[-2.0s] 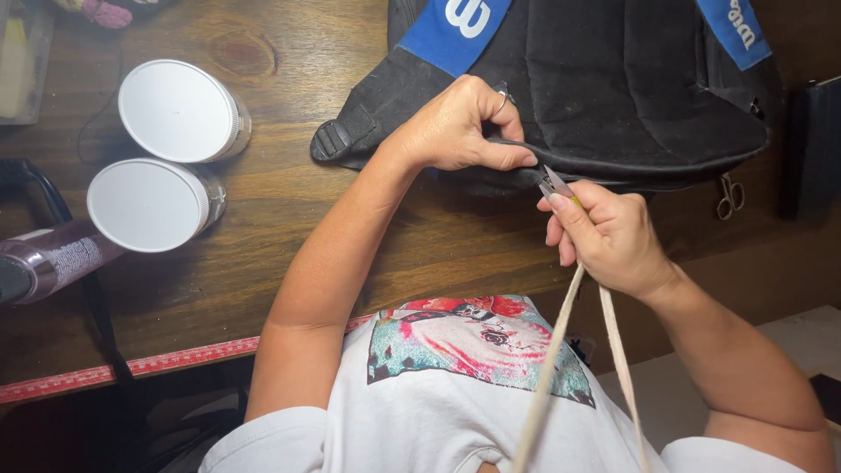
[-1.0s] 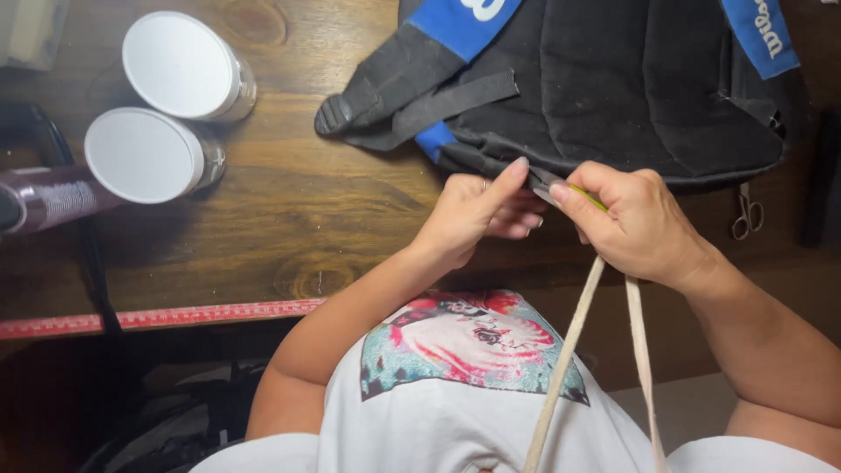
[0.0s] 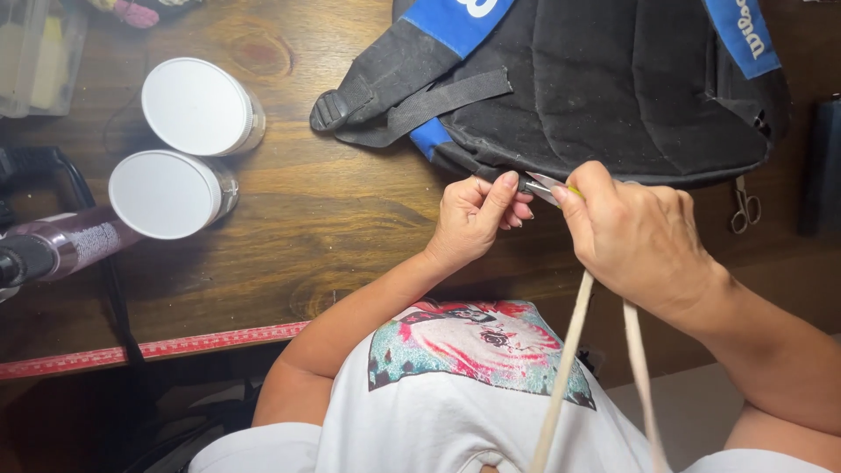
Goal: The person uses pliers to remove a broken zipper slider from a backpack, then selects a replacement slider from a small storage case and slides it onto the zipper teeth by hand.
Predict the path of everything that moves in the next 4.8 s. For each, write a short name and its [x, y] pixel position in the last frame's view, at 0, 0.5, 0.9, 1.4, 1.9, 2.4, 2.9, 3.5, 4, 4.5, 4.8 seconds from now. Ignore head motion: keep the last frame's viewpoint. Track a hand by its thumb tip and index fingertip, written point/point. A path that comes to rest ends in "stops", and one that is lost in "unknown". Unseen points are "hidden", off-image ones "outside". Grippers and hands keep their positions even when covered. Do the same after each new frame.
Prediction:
black and blue Wilson backpack: [587, 76] [584, 68] [583, 73] [581, 88] [583, 94] [589, 82] [599, 63] [601, 71] [581, 90] [592, 94] [591, 95]
yellow-green thread snips: [560, 192] [542, 162] [546, 130] [599, 210] [567, 215] [542, 204] [517, 218] [597, 215] [516, 267] [552, 249] [545, 238]
left hand: [513, 177]/[530, 202] [514, 184]/[526, 211] [512, 183]/[522, 210] [516, 186]/[520, 218] [514, 190]/[519, 204] [512, 190]/[514, 208] [503, 187]/[503, 207] [514, 186]/[517, 207] [524, 186]/[523, 192] stops
right hand: [563, 193]/[587, 197] [514, 177]/[530, 163] [512, 170]/[527, 153] [571, 209]/[566, 198] [536, 202]/[542, 195] [543, 202]/[538, 195] [541, 199]/[542, 209] [570, 216]/[575, 209] [506, 270]/[501, 273] [545, 233]/[536, 220] [536, 227]/[525, 224]

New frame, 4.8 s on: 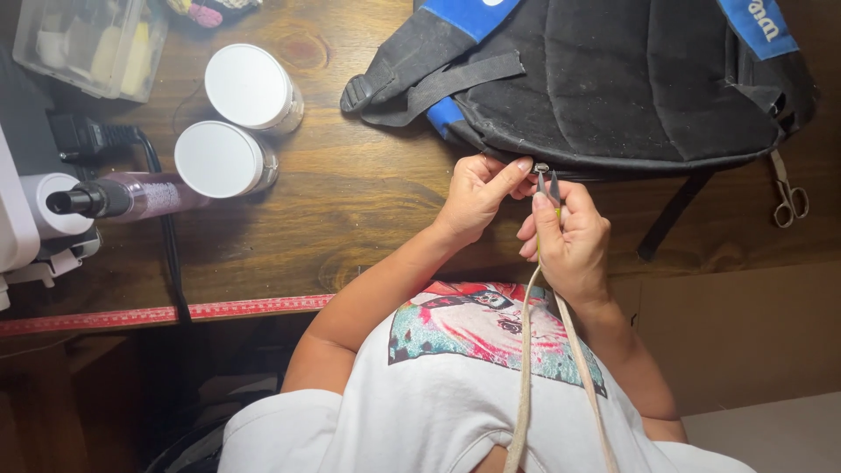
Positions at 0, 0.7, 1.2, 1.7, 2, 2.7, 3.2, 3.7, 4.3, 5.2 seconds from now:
black and blue Wilson backpack: [598, 72] [593, 67] [605, 66] [612, 66] [609, 69] [597, 74] [598, 64] [597, 55] [553, 62] outside
yellow-green thread snips: [552, 204] [538, 219] [528, 222] [539, 224] [530, 227] [482, 280] stops
clear plastic storage case: [121, 53] [121, 53] [121, 53] [121, 53] [121, 53] [121, 53] [121, 53] [121, 53] [121, 53] [114, 68]
left hand: [530, 162]/[535, 175] [533, 165]/[529, 187] [527, 162]/[520, 187] [532, 167]/[531, 189] [528, 166]/[527, 188] [530, 180]/[527, 186] [532, 173]/[526, 188] [532, 179]/[526, 184] [521, 174]/[520, 202] unknown
right hand: [545, 195]/[535, 195] [551, 178]/[525, 193] [556, 171]/[526, 198] [574, 178]/[538, 202] [565, 179]/[526, 203] [541, 206]/[550, 199] [548, 183]/[563, 166] [537, 185]/[559, 189] [533, 166]/[547, 173] [596, 158]/[613, 168]

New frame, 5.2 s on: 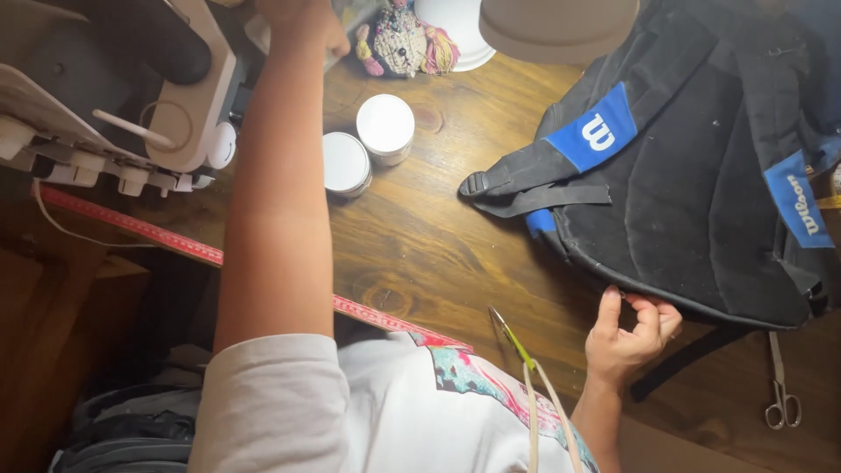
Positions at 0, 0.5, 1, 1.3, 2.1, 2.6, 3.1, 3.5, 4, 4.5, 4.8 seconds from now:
black and blue Wilson backpack: [683, 171] [693, 175] [651, 247] stops
clear plastic storage case: [305, 80] [308, 90] [451, 275] [445, 274] [427, 276] [435, 277] [443, 276] stops
zipper slider with teal pull: hidden hidden hidden [451, 258] [442, 264] [447, 271] [501, 266] [509, 278] [507, 298] [503, 310] [511, 311]
right hand: [613, 290]/[625, 304] [624, 284]/[635, 299] [501, 309]/[528, 284] [494, 289]/[488, 275] [458, 262]/[465, 270] [465, 270]/[471, 278] [504, 264]/[508, 268] [526, 268]/[529, 256] [504, 302]/[509, 288] [511, 313]/[507, 311] [534, 308]/[525, 300]

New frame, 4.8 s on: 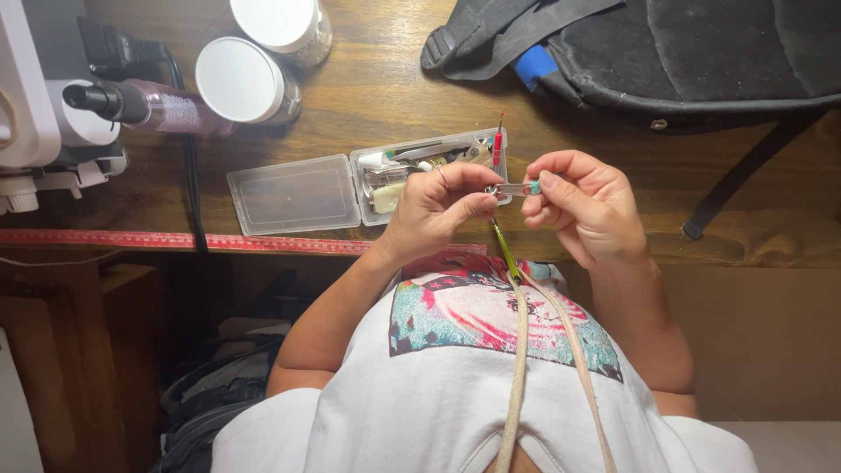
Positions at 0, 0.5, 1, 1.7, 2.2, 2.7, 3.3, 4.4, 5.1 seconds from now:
zipper slider with teal pull: [518, 189] [537, 183] [608, 194] [657, 190] [634, 188] [635, 190] [571, 205] [368, 233] [399, 217]
metal tweezers: [420, 150] [420, 150] [420, 150] [420, 150] [420, 150] [420, 150] [420, 150] [412, 149] [434, 174]
white folded strap piece: [372, 162] [372, 162] [372, 162] [372, 162] [372, 162] [372, 162] [372, 162] [372, 162] [414, 169]
left hand: [494, 200]/[498, 182] [496, 179]/[506, 174] [588, 172]/[595, 156] [632, 183]/[644, 154] [618, 194]/[628, 171] [620, 194]/[631, 182] [568, 207]/[577, 199] [376, 239]/[381, 223] [400, 212]/[414, 204]
right hand: [545, 176]/[533, 170] [577, 187]/[575, 168] [612, 182]/[604, 178] [650, 186]/[637, 178] [647, 194]/[644, 176] [639, 194]/[643, 177] [575, 210]/[575, 205] [437, 161]/[433, 154] [452, 172]/[448, 157]

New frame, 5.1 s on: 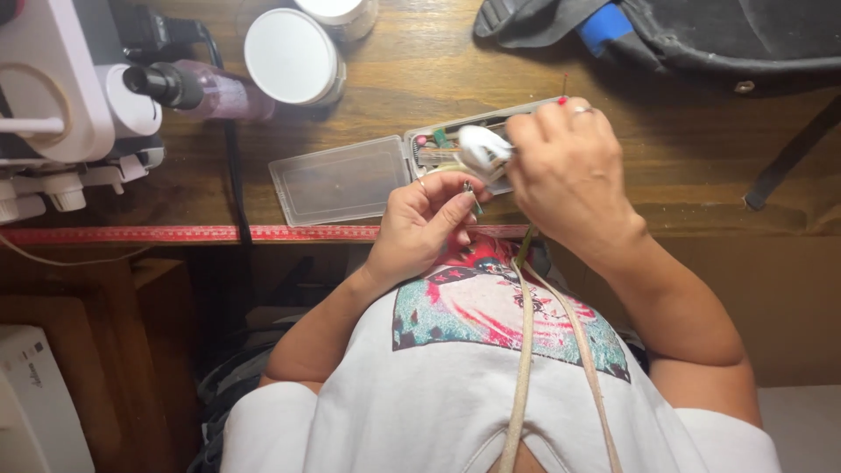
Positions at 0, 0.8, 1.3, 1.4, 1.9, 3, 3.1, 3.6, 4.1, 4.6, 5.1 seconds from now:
zipper slider with teal pull: [473, 201] [509, 218] [469, 217] [478, 220] [509, 209] [551, 182] [554, 184] [564, 188] [551, 209] [532, 200] [497, 158]
metal tweezers: [497, 154] [546, 183] [602, 207] [607, 198] [557, 202] [560, 188] [561, 187] [565, 189] [563, 188] [561, 188] [622, 138]
white folded strap piece: [480, 150] [534, 171] stops
left hand: [471, 196]/[484, 187] [514, 222]/[524, 207] [470, 205]/[497, 207] [480, 206]/[509, 198] [519, 189]/[536, 188] [544, 196]/[557, 189] [543, 198]/[557, 189] [548, 203]/[567, 189] [545, 185]/[539, 226] [526, 173]/[536, 210] [491, 169]/[505, 162]
right hand: [519, 151]/[517, 135] [536, 201]/[538, 192] [635, 215]/[643, 206] [667, 238]/[640, 224] [572, 228]/[557, 195] [564, 194]/[558, 219] [564, 192]/[566, 218] [560, 193]/[574, 215] [548, 215]/[568, 223] [546, 203]/[566, 203] [630, 157]/[625, 135]

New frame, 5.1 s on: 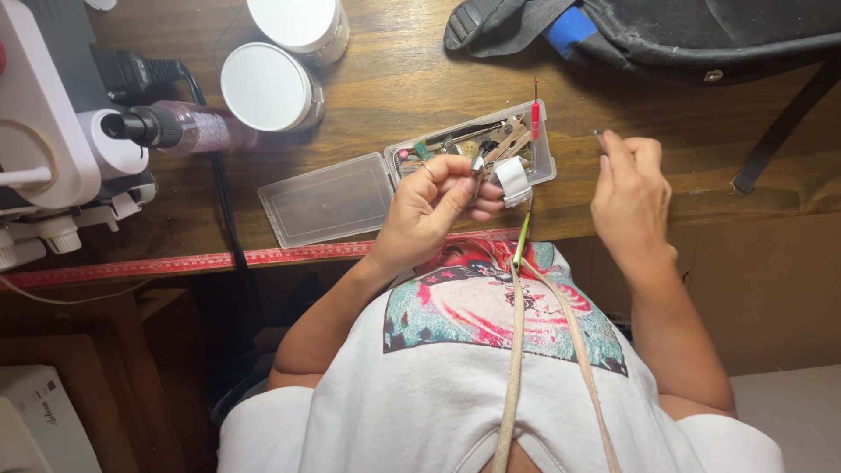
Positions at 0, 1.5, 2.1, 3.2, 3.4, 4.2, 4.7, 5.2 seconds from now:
zipper slider with teal pull: [477, 171] [485, 261] [481, 250] [418, 170] [425, 167] [416, 167] [411, 167] [419, 193]
metal tweezers: [601, 139] [598, 171] [598, 171] [598, 171] [598, 171] [598, 171] hidden hidden
white folded strap piece: [513, 180] [513, 180] [513, 180] [495, 103] [491, 101] [481, 87] stops
cream tailor's chalk block: [436, 189] [436, 189] [436, 189] [436, 189] [436, 189] [439, 181] [478, 121] [438, 90]
left hand: [471, 182]/[485, 174] [491, 248]/[493, 229] [477, 249]/[495, 235] [410, 197]/[405, 196] [421, 197]/[415, 188] [399, 182]/[407, 198] [421, 193]/[412, 204] [430, 215]/[416, 217]
right hand: [610, 158]/[604, 137] [490, 248]/[488, 262] [492, 245]/[486, 269] [507, 126]/[496, 117] [510, 145]/[489, 139] [457, 178]/[470, 175] [482, 139]/[489, 153] [484, 123]/[494, 147]

